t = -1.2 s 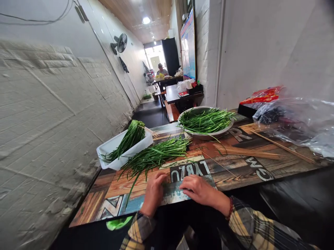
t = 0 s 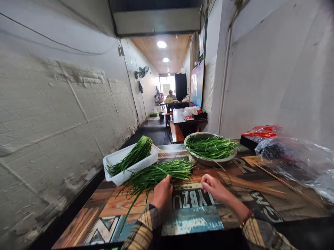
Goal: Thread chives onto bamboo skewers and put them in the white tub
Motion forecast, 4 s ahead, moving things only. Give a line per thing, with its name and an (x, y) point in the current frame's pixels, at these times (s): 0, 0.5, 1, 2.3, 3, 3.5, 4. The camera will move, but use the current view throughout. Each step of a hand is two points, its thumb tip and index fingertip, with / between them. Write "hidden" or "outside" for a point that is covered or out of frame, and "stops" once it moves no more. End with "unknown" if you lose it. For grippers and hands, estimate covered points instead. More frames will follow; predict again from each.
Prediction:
bamboo skewer: (188, 182) (180, 184) (191, 199) (185, 209) (186, 183) hidden hidden
left hand: (169, 185)/(172, 180) (170, 191)/(174, 181) (183, 198)/(188, 199) (182, 202)/(180, 210) (179, 181)/(181, 181) (205, 159)/(207, 157) (213, 149)/(213, 152)
right hand: (202, 183)/(201, 186) (184, 177)/(182, 179) (193, 167)/(190, 168) (189, 213)/(187, 213) (187, 181)/(183, 180) (188, 169)/(187, 170) unknown

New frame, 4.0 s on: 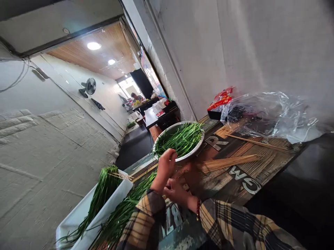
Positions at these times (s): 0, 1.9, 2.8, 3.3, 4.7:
bamboo skewer: hidden (164, 192) (164, 200) (160, 197) (139, 202)
small bunch of green chives: hidden (148, 198) (147, 203) (146, 202) (116, 217)
left hand: (175, 153)/(176, 156) (153, 193)/(158, 193) (156, 194)/(159, 195) (155, 193)/(158, 195) (126, 195)/(129, 195)

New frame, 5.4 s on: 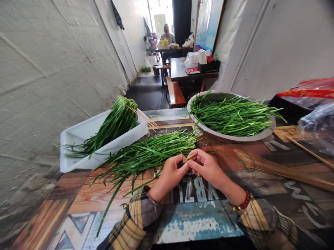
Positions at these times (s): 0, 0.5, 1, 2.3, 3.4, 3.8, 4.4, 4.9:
bamboo skewer: (193, 174) (201, 190) (202, 198) (197, 175) stops
left hand: (192, 162)/(188, 169) (192, 163)/(192, 162) (193, 169)/(190, 167) (181, 155)/(180, 161) (181, 157)/(183, 158) (182, 157)/(185, 159) (182, 158)/(185, 161) (187, 162)/(189, 166)
right hand: (186, 162)/(189, 159) (187, 163)/(185, 155) (188, 162)/(187, 158) (189, 166)/(182, 159) (190, 164)/(182, 156) (191, 163)/(183, 156) (190, 163)/(187, 148) (190, 161)/(189, 155)

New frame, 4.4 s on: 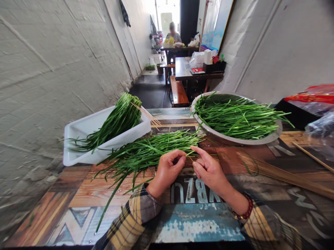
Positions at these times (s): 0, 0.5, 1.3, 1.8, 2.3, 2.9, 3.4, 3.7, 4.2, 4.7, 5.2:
left hand: (185, 157)/(188, 161) (190, 162)/(192, 166) (182, 156)/(183, 157) (177, 151)/(178, 153) (184, 155)/(187, 156) (183, 154)/(185, 155) (184, 154)/(186, 156) (184, 154)/(186, 156) (185, 155)/(187, 157) (185, 157)/(187, 159) (190, 163)/(193, 162)
right hand: (193, 163)/(190, 148) (193, 162)/(192, 155) (192, 157)/(191, 159) (192, 157)/(191, 159) (192, 160)/(187, 156) (192, 161)/(185, 154) (193, 162)/(186, 155) (192, 162)/(185, 156) (192, 161)/(187, 156) (192, 162)/(189, 150) (194, 158)/(194, 155)

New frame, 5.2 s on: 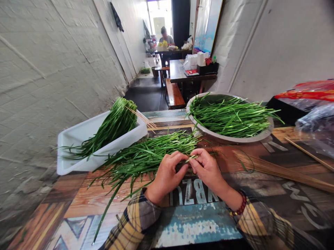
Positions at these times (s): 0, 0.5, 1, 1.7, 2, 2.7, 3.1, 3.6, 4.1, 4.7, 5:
bamboo skewer: (199, 176) (204, 191) (203, 193) (200, 178) (199, 178) (199, 177) (199, 177) (199, 177) (200, 178) (202, 180) (202, 184)
small bunch of green chives: (170, 167) (169, 175) (168, 182) (170, 172) (169, 172) (170, 171) (170, 171) (170, 172) (170, 171) (171, 169) (170, 172)
left hand: (187, 164)/(190, 164) (176, 155)/(179, 154) (179, 158)/(180, 160) (181, 158)/(184, 158) (181, 159)/(185, 161) (182, 159)/(186, 161) (182, 159)/(185, 161) (182, 160)/(186, 161) (183, 161)/(187, 162) (186, 165)/(189, 163) (178, 158)/(182, 156)
right hand: (190, 159)/(191, 156) (185, 169)/(185, 171) (184, 175)/(184, 176) (190, 164)/(185, 161) (190, 164)/(185, 161) (190, 164)/(185, 161) (190, 164)/(185, 161) (190, 164)/(186, 161) (190, 163)/(188, 156) (191, 159)/(190, 156) (188, 164)/(188, 166)

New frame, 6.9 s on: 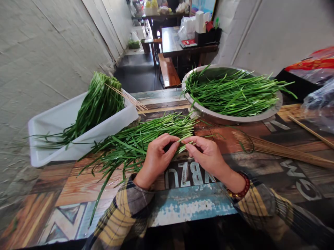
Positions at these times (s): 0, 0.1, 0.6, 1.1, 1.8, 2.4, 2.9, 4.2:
bamboo skewer: (198, 158) (198, 159) (199, 159) (199, 159) (206, 178) (201, 177) (202, 183) (186, 170)
small bunch of green chives: (168, 155) (168, 155) (168, 155) (169, 154) (166, 148) (163, 159) (164, 156) (160, 160)
left hand: (179, 143)/(181, 143) (179, 143)/(181, 143) (178, 143)/(182, 143) (179, 144)/(182, 145) (180, 145)/(181, 146) (176, 143)/(175, 154) (181, 150)/(183, 152) (161, 137)/(165, 135)
right hand: (187, 146)/(182, 144) (187, 145)/(182, 144) (187, 146)/(182, 144) (186, 146)/(185, 136) (190, 141)/(185, 138) (182, 150)/(182, 160) (181, 147)/(183, 151) (175, 150)/(177, 152)

